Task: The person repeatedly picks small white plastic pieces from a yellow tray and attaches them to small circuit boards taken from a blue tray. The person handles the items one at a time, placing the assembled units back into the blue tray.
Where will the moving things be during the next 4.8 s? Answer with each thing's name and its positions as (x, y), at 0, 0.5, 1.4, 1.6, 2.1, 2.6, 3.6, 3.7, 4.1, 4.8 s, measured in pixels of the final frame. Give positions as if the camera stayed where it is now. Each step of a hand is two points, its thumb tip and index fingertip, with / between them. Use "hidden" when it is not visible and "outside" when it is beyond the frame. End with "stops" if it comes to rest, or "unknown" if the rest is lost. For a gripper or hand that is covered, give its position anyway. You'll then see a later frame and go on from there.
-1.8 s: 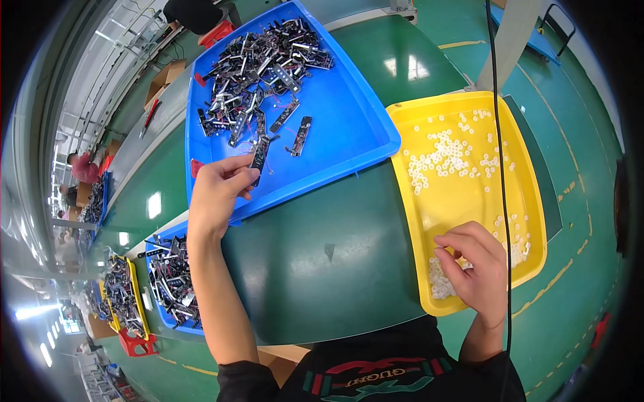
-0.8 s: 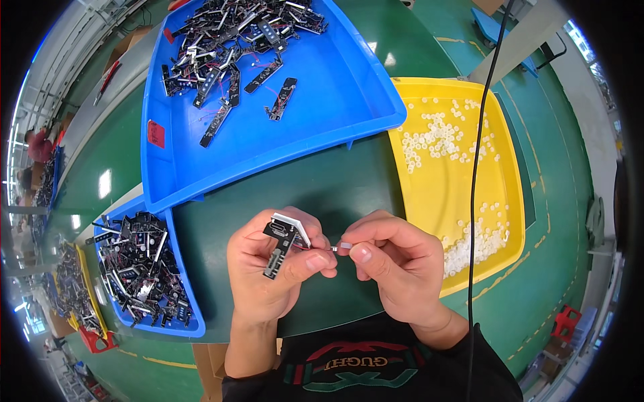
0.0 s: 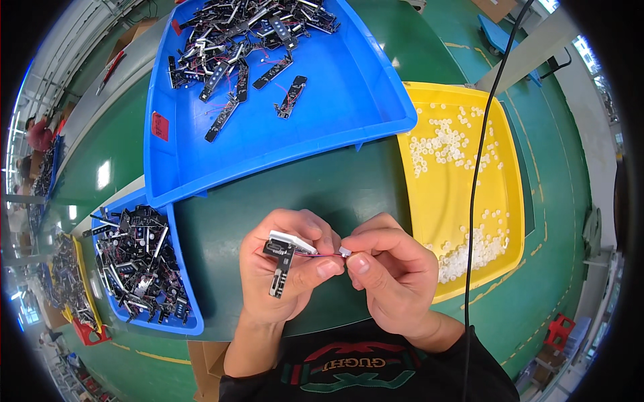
black circuit board with wires: (285, 254) (271, 254) (265, 266) (261, 258) (279, 236) (283, 246) (121, 301) (121, 301) hidden hidden
small white plastic cap: (345, 251) (334, 261) (337, 268) (348, 262) (342, 264) (342, 263) hidden hidden hidden hidden
left hand: (333, 269)/(310, 232) (332, 268)/(302, 231) (333, 280)/(322, 264) (328, 282)/(321, 266) (337, 272)/(329, 248) (334, 266)/(336, 250) (111, 295)/(123, 311) (109, 295)/(122, 312) (141, 243)/(126, 232) (221, 122)/(203, 104)
right hand: (353, 265)/(347, 245) (336, 277)/(331, 252) (332, 282)/(338, 262) (342, 273)/(350, 254) (342, 275)/(346, 256) (345, 274)/(345, 254) (449, 250)/(447, 243) (450, 249)/(448, 242) (448, 235)/(448, 228) (426, 241)/(423, 234)

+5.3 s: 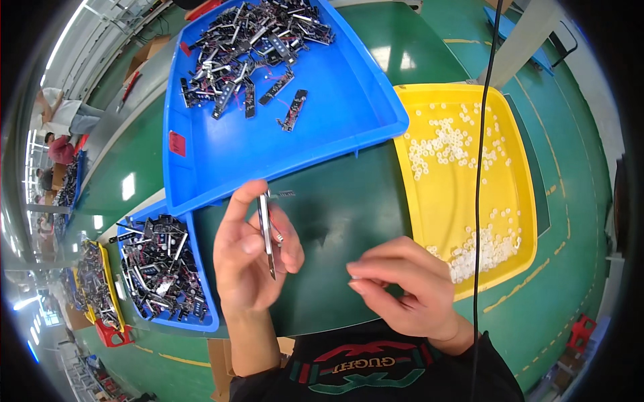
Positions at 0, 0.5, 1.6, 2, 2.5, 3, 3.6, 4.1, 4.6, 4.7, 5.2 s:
black circuit board with wires: (267, 231) (281, 237) (276, 259) (283, 255) (113, 297) hidden hidden hidden hidden hidden hidden
black circuit board with wires: (294, 110) (294, 110) (294, 110) (294, 110) (294, 110) (294, 110) (290, 109) (302, 235) (332, 245) (330, 243) (328, 247)
small white plastic cap: (354, 278) (332, 262) (336, 267) (324, 276) hidden hidden hidden hidden hidden hidden hidden
small white plastic cap: hidden hidden hidden hidden hidden hidden hidden (371, 264) (365, 244) (363, 247) (355, 260)
left hand: (248, 236)/(259, 179) (305, 254)/(274, 208) (318, 278)/(276, 277) (322, 284)/(269, 277) (118, 284)/(102, 276) (152, 234)/(137, 222) (283, 130)/(275, 115) (322, 275)/(310, 215) (345, 271)/(334, 232) stops
right hand: (357, 281)/(356, 265) (336, 272)/(333, 254) (336, 271)/(333, 254) (333, 280)/(331, 265) (459, 227)/(459, 217) (442, 255)/(441, 248) (444, 244)/(445, 236) (375, 266)/(376, 254) (365, 258)/(369, 239) (361, 258)/(365, 238) (352, 268)/(355, 253)

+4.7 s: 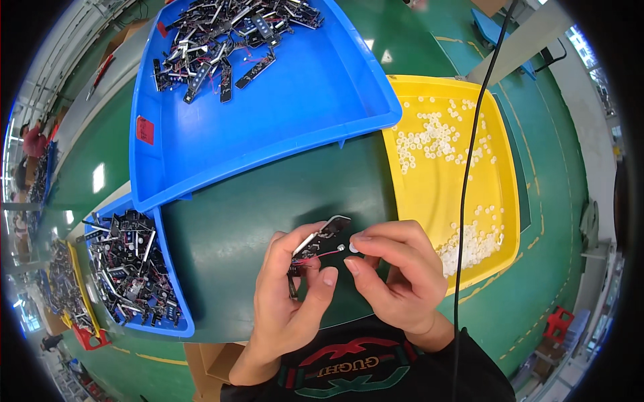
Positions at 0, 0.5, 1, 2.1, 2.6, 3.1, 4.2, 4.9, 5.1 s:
black circuit board with wires: (197, 82) (197, 82) (197, 82) (197, 82) (197, 81) (160, 247) (243, 261) (247, 263) (248, 264)
small white plastic cap: (353, 246) (343, 260) (336, 272) hidden hidden hidden hidden hidden hidden
left hand: (332, 273)/(317, 229) (331, 274)/(318, 231) (327, 289)/(307, 241) (149, 147)/(142, 127) (196, 99)/(202, 63) (201, 272)/(164, 176) (291, 275)/(240, 228) (299, 277)/(250, 229) (300, 271)/(254, 228)
right hand: (350, 258)/(356, 237) (340, 268)/(343, 252) (337, 277)/(343, 259) (426, 262)/(430, 252) (424, 252)/(432, 247) (388, 277)/(393, 270) (305, 279)/(294, 262) (309, 279)/(309, 266) (315, 278)/(306, 262)

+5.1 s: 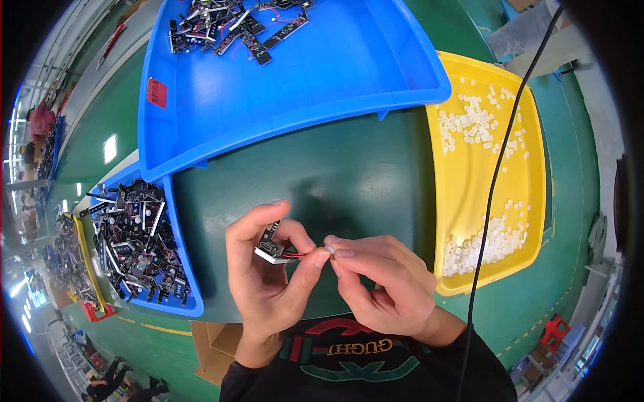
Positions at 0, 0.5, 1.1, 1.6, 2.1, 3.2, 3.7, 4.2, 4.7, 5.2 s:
black circuit board with wires: (270, 244) (73, 276) hidden hidden hidden hidden hidden hidden hidden hidden
black circuit board with wires: (256, 47) (256, 47) (256, 47) (255, 58) (235, 81) (313, 257) (309, 267) (305, 258) (296, 248) (99, 265)
left hand: (328, 254)/(280, 204) (99, 261)/(73, 241) (181, 175)/(162, 148) (237, 69)/(260, 53) (245, 85)/(237, 71) (336, 244)/(342, 211) (338, 273)/(328, 221) (337, 274)/(317, 219) (328, 273)/(309, 227) (110, 253)/(96, 243)
right hand: (343, 263)/(339, 246) (468, 219)/(470, 198) (453, 240)/(455, 225) (461, 252)/(461, 237) (455, 253)/(458, 238) (445, 239)/(453, 233) (352, 272)/(351, 259) (346, 276)/(342, 261) (341, 282)/(334, 265) (460, 240)/(461, 215)

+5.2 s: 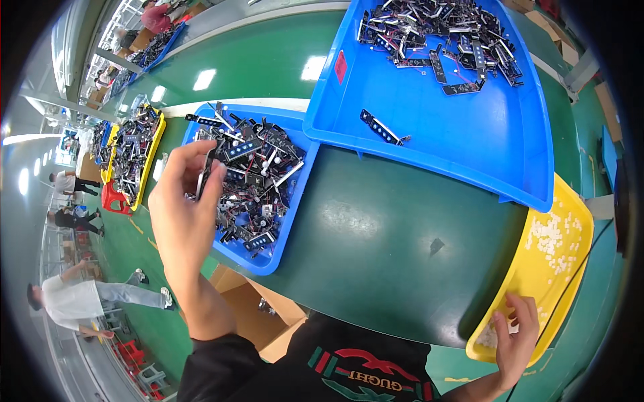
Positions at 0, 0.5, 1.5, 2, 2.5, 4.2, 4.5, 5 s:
black circuit board with wires: (381, 128) (381, 128) (432, 213) (434, 213) (439, 218) (379, 267) (390, 268) (404, 287)
small white plastic cap: hidden hidden hidden hidden hidden (446, 279) (449, 280) (448, 299)
left hand: (221, 170)/(212, 151) (340, 132)/(334, 109) (425, 200)/(434, 149) (437, 245)/(431, 179) (455, 227)/(438, 176) (421, 275)/(367, 242) (429, 279)/(374, 248) (445, 300)/(393, 272)
right hand: (500, 318)/(510, 300) (487, 331)/(496, 318) (485, 330)/(493, 318) (486, 333)/(494, 326) (502, 319)/(508, 310) (436, 288)/(455, 276) (443, 288)/(464, 275) (440, 303)/(454, 288)

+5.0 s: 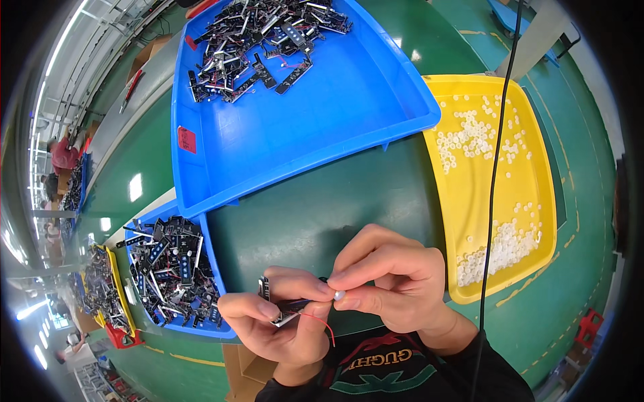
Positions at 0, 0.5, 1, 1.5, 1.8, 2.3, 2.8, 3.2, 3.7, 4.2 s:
black circuit board with wires: (279, 309) (281, 315) (127, 321) (176, 337) (194, 308) hidden hidden hidden hidden hidden
black circuit board with wires: hidden hidden hidden hidden hidden hidden hidden (243, 84) (191, 62) (304, 212)
bunch of black circuit boards: hidden hidden hidden hidden hidden hidden (225, 75) (261, 102) (264, 112) (264, 112)
small white plastic cap: (339, 295) (329, 320) hidden hidden hidden hidden hidden hidden hidden hidden
left hand: (330, 301)/(262, 300) (322, 339)/(253, 312) (131, 309)/(117, 304) (162, 335)/(152, 325) (188, 317)/(171, 307) (155, 337)/(145, 330) (226, 63)/(196, 47) (255, 85)/(248, 69) (183, 59)/(195, 59) (266, 240)/(284, 189)
right hand: (338, 302)/(333, 285) (333, 325)/(340, 305) (490, 229)/(488, 224) (485, 221)/(481, 215) (483, 223)/(480, 217) (476, 250)/(476, 223) (470, 268)/(474, 247) (469, 269)/(473, 247) (471, 263)/(476, 255) (483, 255)/(482, 248)

